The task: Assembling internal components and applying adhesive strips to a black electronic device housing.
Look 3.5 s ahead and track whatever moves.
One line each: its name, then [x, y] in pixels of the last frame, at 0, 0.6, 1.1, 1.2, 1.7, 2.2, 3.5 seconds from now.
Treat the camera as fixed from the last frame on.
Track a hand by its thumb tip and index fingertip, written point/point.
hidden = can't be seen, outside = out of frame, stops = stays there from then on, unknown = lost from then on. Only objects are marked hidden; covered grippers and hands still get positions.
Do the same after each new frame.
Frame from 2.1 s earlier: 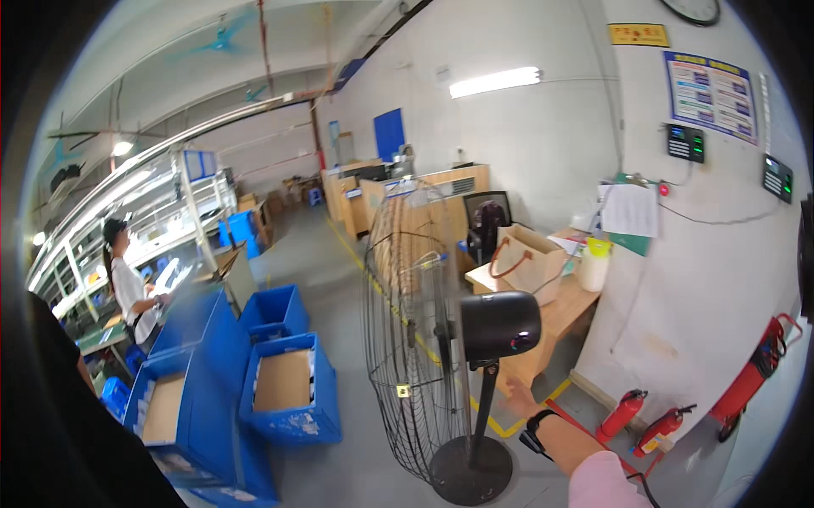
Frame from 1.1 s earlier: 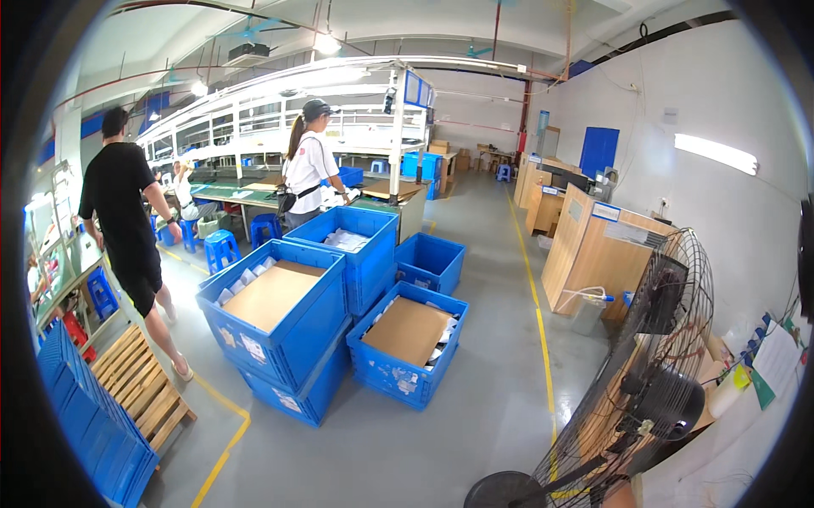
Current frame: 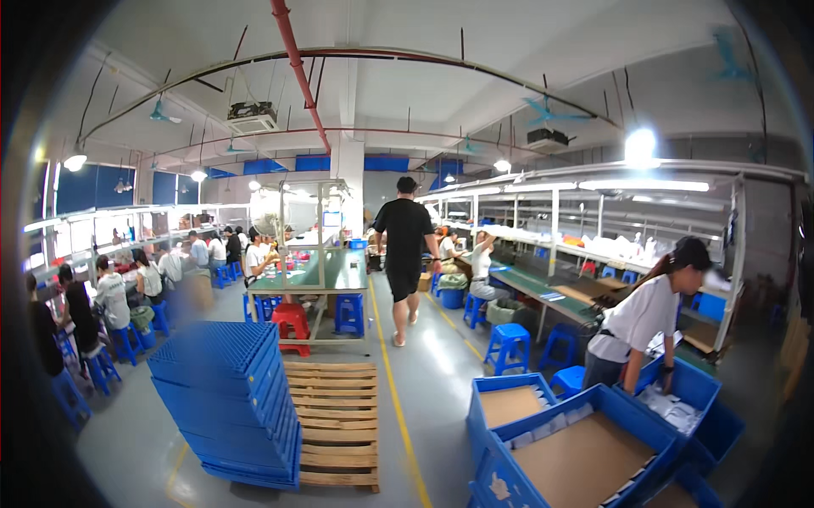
left hand: outside [329, 421]/[331, 424] [422, 347]/[424, 349] [436, 326]/[438, 328] [431, 266]/[433, 265] [438, 230]/[445, 226] [536, 278]/[537, 276]
right hand: outside [432, 437]/[433, 438] [440, 367]/[442, 367] [439, 340]/[440, 337] [443, 305]/[443, 308] [484, 325]/[486, 327] [546, 295]/[547, 296]

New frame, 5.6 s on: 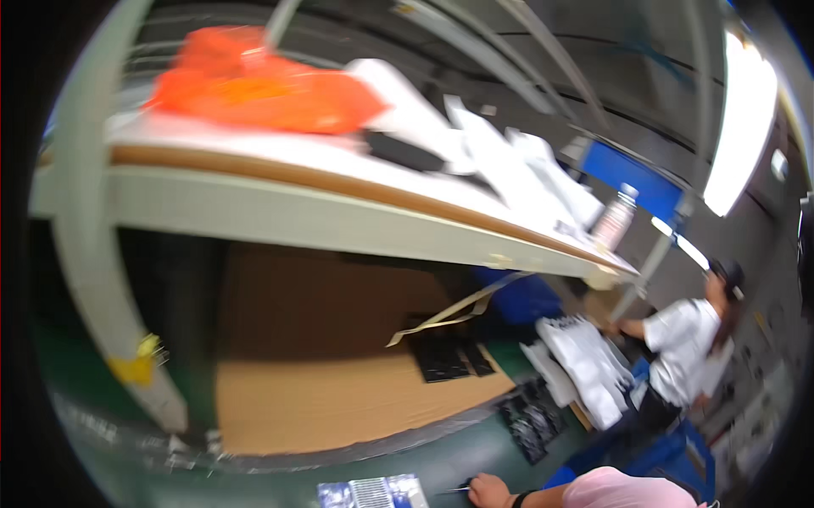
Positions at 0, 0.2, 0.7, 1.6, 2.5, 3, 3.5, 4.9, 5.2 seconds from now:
metal tweezers: [455, 489] [461, 493] [474, 501] hidden hidden hidden hidden hidden hidden
right hand: [472, 489]/[474, 486] [465, 498]/[469, 494] [488, 505]/[487, 504] outside unknown

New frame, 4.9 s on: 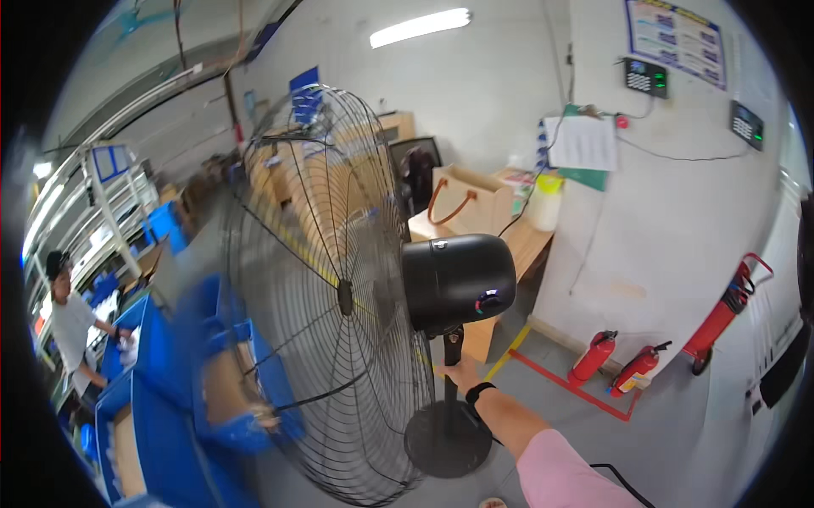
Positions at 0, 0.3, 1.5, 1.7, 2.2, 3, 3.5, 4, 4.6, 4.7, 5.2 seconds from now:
black pedestal fan: [407, 292] [367, 301] [394, 352] [404, 332] [394, 340] [389, 334] [433, 291] [428, 304] hidden hidden hidden
right hand: [440, 369]/[446, 361] [427, 367]/[430, 362] [478, 375]/[478, 366] [480, 368]/[481, 358] [477, 371]/[476, 362] [469, 375]/[470, 365] [489, 379]/[493, 355] outside unknown

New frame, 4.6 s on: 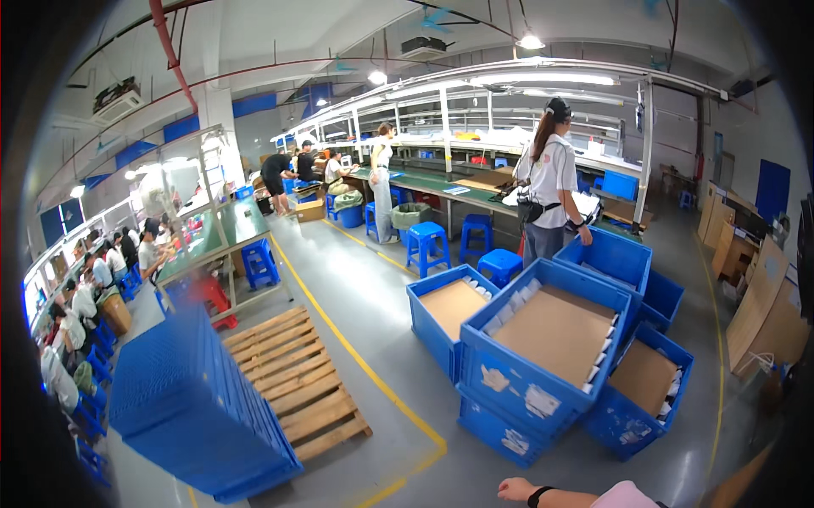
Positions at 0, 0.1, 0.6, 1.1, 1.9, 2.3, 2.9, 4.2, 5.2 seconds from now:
metal tweezers: hidden hidden hidden hidden [415, 211] [450, 194] [466, 191] stops
left hand: outside [351, 487]/[359, 488] [367, 285]/[373, 285] [320, 251]/[319, 253] [369, 222]/[369, 222] [406, 198]/[406, 198] [440, 183]/[438, 180] [424, 213]/[425, 216] [438, 173]/[441, 172]
right hand: [498, 495]/[500, 493] [470, 480]/[472, 477] [366, 305]/[370, 300] [414, 289]/[418, 292] [413, 212]/[414, 215] [448, 195]/[449, 197] [467, 191]/[468, 191] stops

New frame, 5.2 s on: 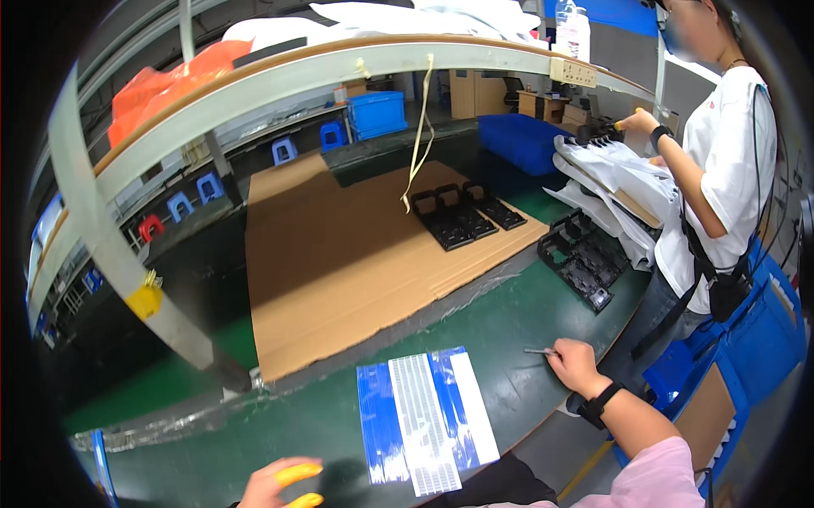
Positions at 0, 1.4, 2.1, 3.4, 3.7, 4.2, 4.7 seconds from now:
metal tweezers: [542, 352] [551, 359] [469, 375] [475, 376] [444, 401] stops
black plastic device housing: [441, 218] [468, 256] [353, 402] [400, 406] [407, 400] [412, 394] [410, 394]
left hand: [328, 501]/[322, 472] [449, 263]/[447, 267] [353, 411]/[340, 386] [373, 412]/[361, 388] [371, 412]/[363, 391] [374, 413]/[362, 389] [407, 440]/[360, 392]
right hand: [551, 352]/[562, 356] [539, 349]/[530, 355] [452, 385]/[451, 382] [467, 384]/[467, 370] [427, 416]/[426, 398] stops

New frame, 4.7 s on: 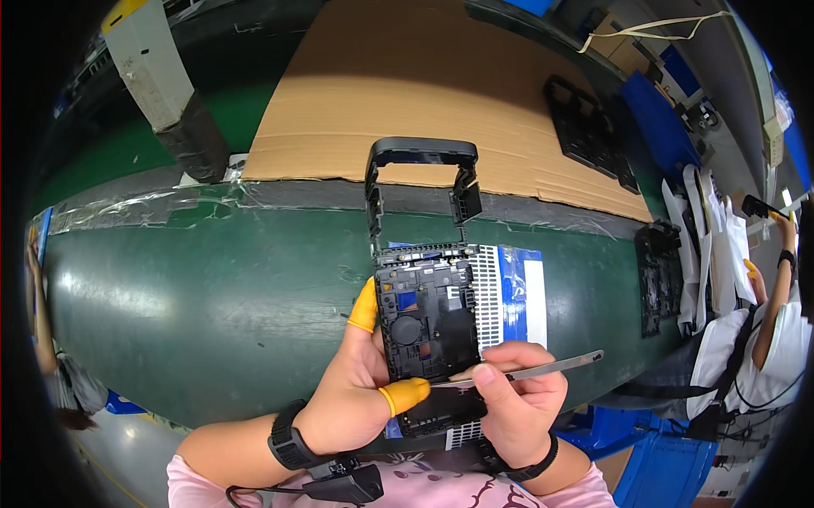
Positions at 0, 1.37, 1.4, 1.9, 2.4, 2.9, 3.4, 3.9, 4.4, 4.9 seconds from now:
metal tweezers: [519, 373] [519, 357] [516, 356] [512, 354] [515, 350] [632, 335] [634, 367] [610, 367] [601, 381] [559, 344]
black plastic device housing: [427, 292] [427, 305] [426, 305] [423, 301] [424, 299] [339, 323] hidden hidden hidden hidden
black plastic device housing: [570, 119] [570, 119] [570, 119] [570, 119] [570, 119] [570, 119] [570, 119] [570, 119] [564, 113] [453, 275]
left hand: [423, 392]/[386, 275] [381, 316]/[394, 277] [383, 318]/[395, 279] [385, 324]/[388, 276] [387, 326]/[390, 274] [334, 383]/[313, 284] [117, 163]/[118, 158] [531, 178]/[524, 173] [552, 101]/[548, 98] [388, 386]/[355, 240]
right hand: [483, 374]/[494, 350] [482, 359]/[495, 328] [479, 353]/[490, 324] [479, 351]/[490, 323] [477, 347]/[490, 315] [634, 323]/[638, 303] [635, 356]/[638, 344] [599, 357]/[604, 349] [589, 369]/[595, 362] [534, 343]/[536, 332]

